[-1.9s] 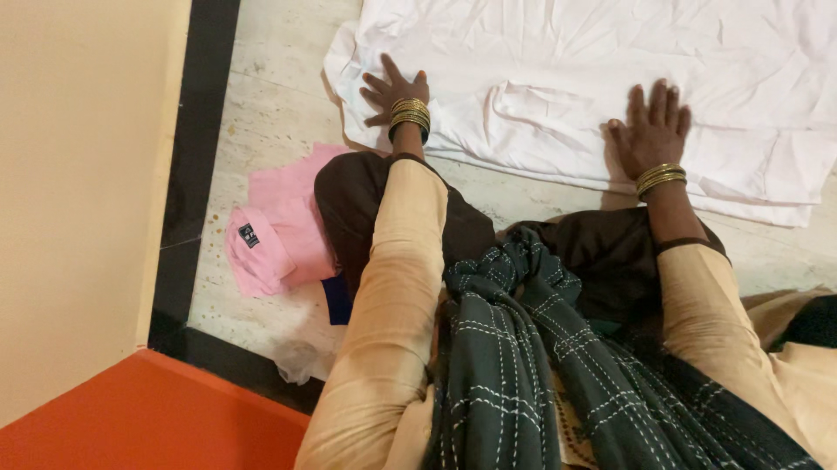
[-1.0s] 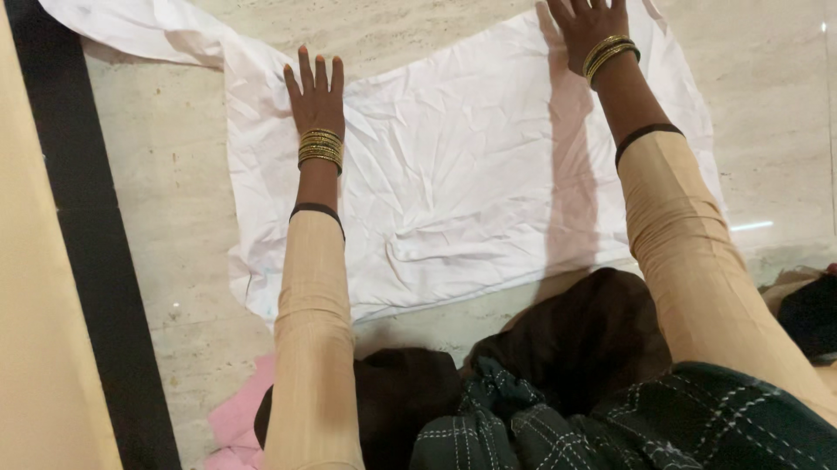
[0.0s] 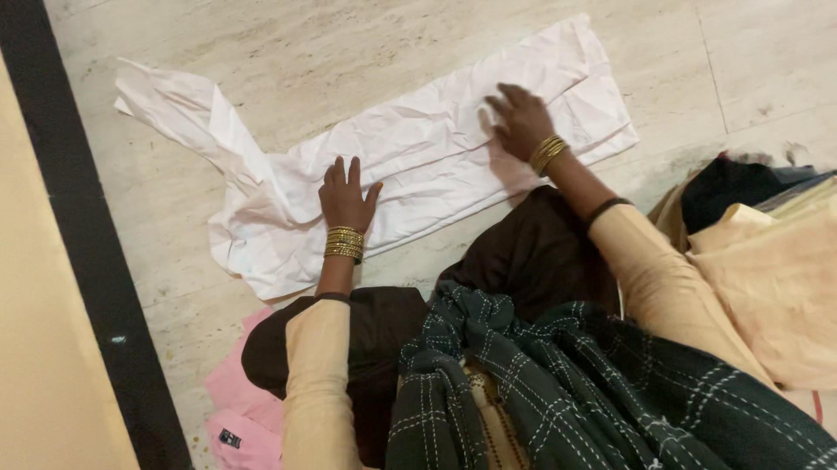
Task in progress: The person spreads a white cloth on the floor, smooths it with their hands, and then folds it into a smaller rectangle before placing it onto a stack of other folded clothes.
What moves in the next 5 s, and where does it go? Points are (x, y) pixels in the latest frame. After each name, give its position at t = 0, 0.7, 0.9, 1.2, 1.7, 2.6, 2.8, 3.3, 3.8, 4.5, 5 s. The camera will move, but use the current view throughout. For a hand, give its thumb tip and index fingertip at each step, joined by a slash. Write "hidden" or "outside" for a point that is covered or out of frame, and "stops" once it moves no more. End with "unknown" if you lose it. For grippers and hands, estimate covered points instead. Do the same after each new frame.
white button-up shirt: (412, 163) (403, 162) (407, 151) (416, 151) (411, 150) (400, 158) (396, 155) (403, 153) (404, 150) (409, 136) (409, 131)
left hand: (377, 188)/(355, 164) (420, 180)/(383, 151) (424, 180)/(386, 151) (428, 179)/(389, 149) (431, 174)/(391, 144) (430, 168)/(388, 139) (428, 170)/(387, 141) (427, 170)/(384, 141) (427, 168)/(385, 137) (432, 150)/(391, 122) (318, 117)/(298, 121)
right hand: (494, 124)/(488, 99) (447, 144)/(451, 103) (467, 106)/(477, 63) (533, 39)/outside (537, 44)/(575, 7) (459, 86)/(454, 74) (509, 32)/(508, 35) (550, 18)/(548, 20) (491, 87)/(511, 38) (427, 124)/(430, 82) (428, 122)/(432, 83)

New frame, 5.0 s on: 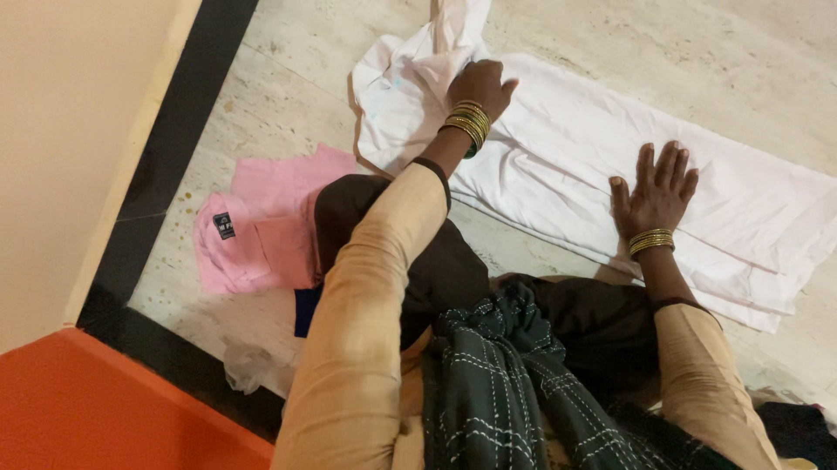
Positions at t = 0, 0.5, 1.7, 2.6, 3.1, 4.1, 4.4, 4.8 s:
white button-up shirt: (582, 163) (584, 163) (597, 189) (608, 209) (601, 197) (604, 188) stops
left hand: (519, 73)/(497, 57) outside (497, 122)/(516, 105) (572, 200)/(580, 154) (595, 214)/(596, 161) (595, 211)/(595, 156) stops
right hand: (613, 178)/(648, 145) (615, 178)/(652, 143) (760, 141)/(775, 149) (675, 210)/(706, 184) (610, 190)/(646, 154) (722, 165)/(769, 153) (611, 171)/(648, 135) (688, 168)/(742, 149)

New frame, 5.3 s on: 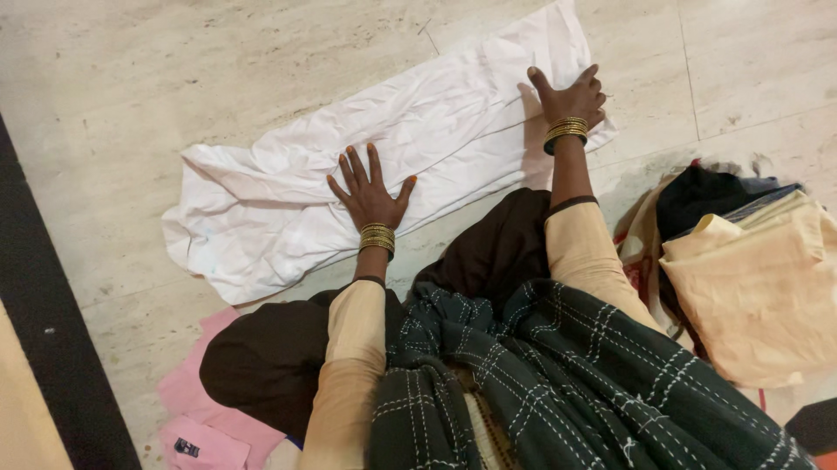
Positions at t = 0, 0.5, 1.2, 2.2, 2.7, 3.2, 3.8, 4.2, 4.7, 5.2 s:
white button-up shirt: (399, 157) (373, 158) (298, 183) (381, 193) (379, 190) (372, 180) (373, 182) (369, 184) (372, 180) (372, 176)
left hand: (414, 178)/(368, 144) (403, 182)/(370, 155) (402, 186)/(386, 177) (305, 246)/(281, 256) (347, 210)/(312, 200) (273, 164)/(259, 161) (371, 168)/(338, 144) (377, 176)/(341, 155) (372, 167)/(337, 144) (363, 169)/(328, 145)
right hand: (527, 78)/(598, 67) (488, 81)/(523, 34) (392, 160)/(408, 145) (466, 152)/(472, 144) (459, 147)/(470, 130) (457, 130)/(459, 114) (394, 153)/(413, 114) (405, 133)/(421, 94) (373, 168)/(378, 127) (379, 162)/(389, 119)

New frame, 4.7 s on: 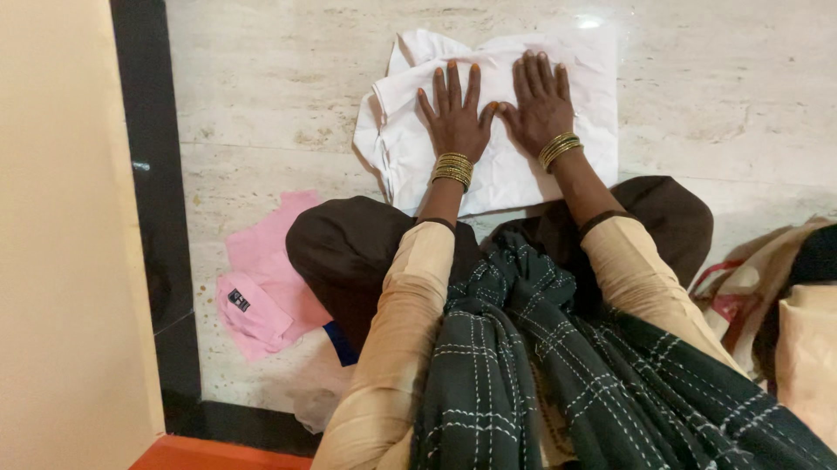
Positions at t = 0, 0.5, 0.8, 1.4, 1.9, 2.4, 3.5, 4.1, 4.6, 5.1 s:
white button-up shirt: (490, 117) (492, 113) (484, 110) (482, 108) (474, 102) (470, 92) (483, 83) (488, 68) (482, 68) (495, 84)
left hand: (496, 104)/(470, 65) (486, 102)/(461, 63) (481, 119)/(458, 85) (480, 113)/(452, 80) (449, 119)/(407, 105) (453, 110)/(410, 80) (492, 130)/(474, 95) (513, 132)/(504, 94) (513, 145)/(505, 119) (490, 106)/(478, 71)
right hand: (500, 105)/(522, 60) (510, 100)/(538, 56) (492, 126)/(516, 80) (505, 114)/(537, 70) (530, 101)/(578, 70) (521, 133)/(559, 106) (502, 97)/(531, 55) (508, 108)/(520, 68) (492, 70)/(523, 25) (506, 96)/(531, 52)

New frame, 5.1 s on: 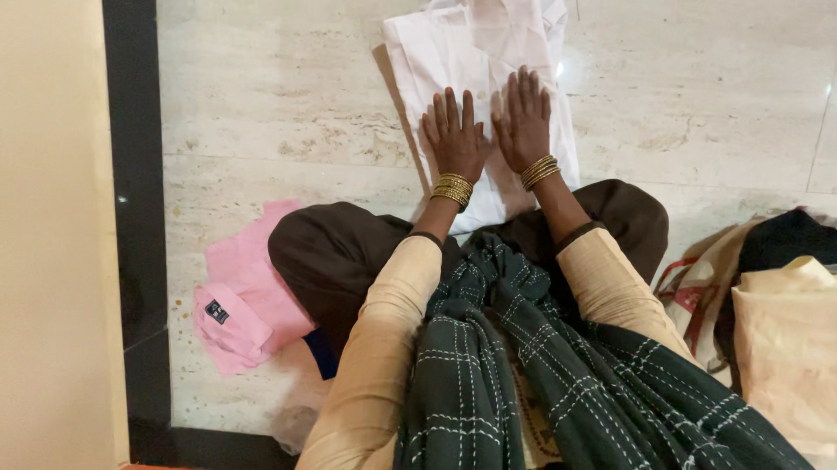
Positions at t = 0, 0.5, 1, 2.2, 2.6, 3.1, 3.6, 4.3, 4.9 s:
white button-up shirt: (484, 104) (479, 97) (478, 109) (479, 106) (478, 103) (490, 131) (492, 139) (492, 141) (484, 111)
left hand: (479, 125)/(468, 92) (454, 95)/(429, 66) (469, 71)/(453, 33) (475, 119)/(456, 88) (482, 145)/(466, 115) (496, 204)/(474, 177) (476, 209)/(464, 179) (487, 203)/(477, 199) (460, 169)/(434, 149)
right hand: (495, 114)/(516, 76) (511, 86)/(544, 58) (477, 60)/(494, 16) (487, 105)/(514, 66) (486, 140)/(499, 104) (511, 185)/(526, 171) (497, 232)/(499, 200) (508, 207)/(520, 195) (548, 190)/(557, 152)

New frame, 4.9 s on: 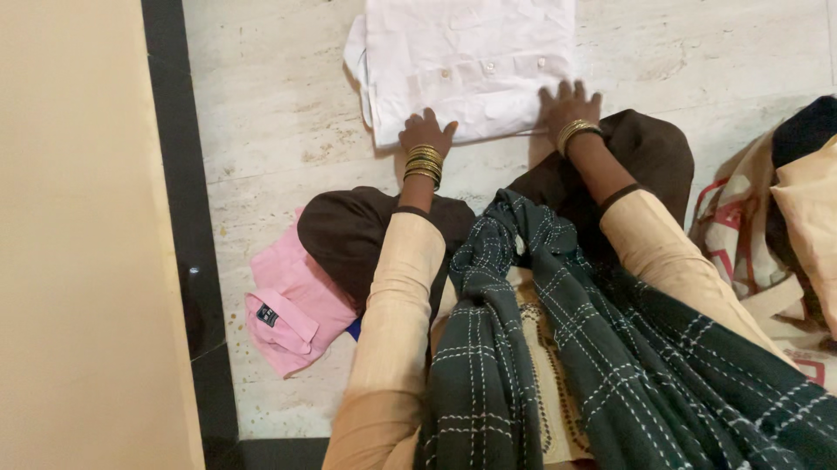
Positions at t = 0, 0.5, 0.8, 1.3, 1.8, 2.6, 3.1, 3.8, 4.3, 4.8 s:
white button-up shirt: (464, 63) (458, 74) (452, 74) (458, 76) (455, 74) (444, 76) (445, 72) (443, 75) (444, 80) (456, 88)
left hand: (452, 124)/(425, 112) (477, 107)/(457, 76) (473, 111)/(450, 80) (473, 94)/(445, 64) (475, 93)/(443, 65) (484, 90)/(450, 58) (479, 88)/(445, 57) (474, 86)/(444, 56) (455, 88)/(425, 60) (503, 103)/(471, 79)
right hand: (543, 127)/(544, 88) (478, 131)/(482, 97) (531, 89)/(563, 62) (490, 79)/(517, 36) (524, 57)/(565, 27) (499, 4)/outside (465, 66)/(483, 20) (491, 48)/(520, 8) (466, 85)/(485, 39) (535, 70)/(563, 56)

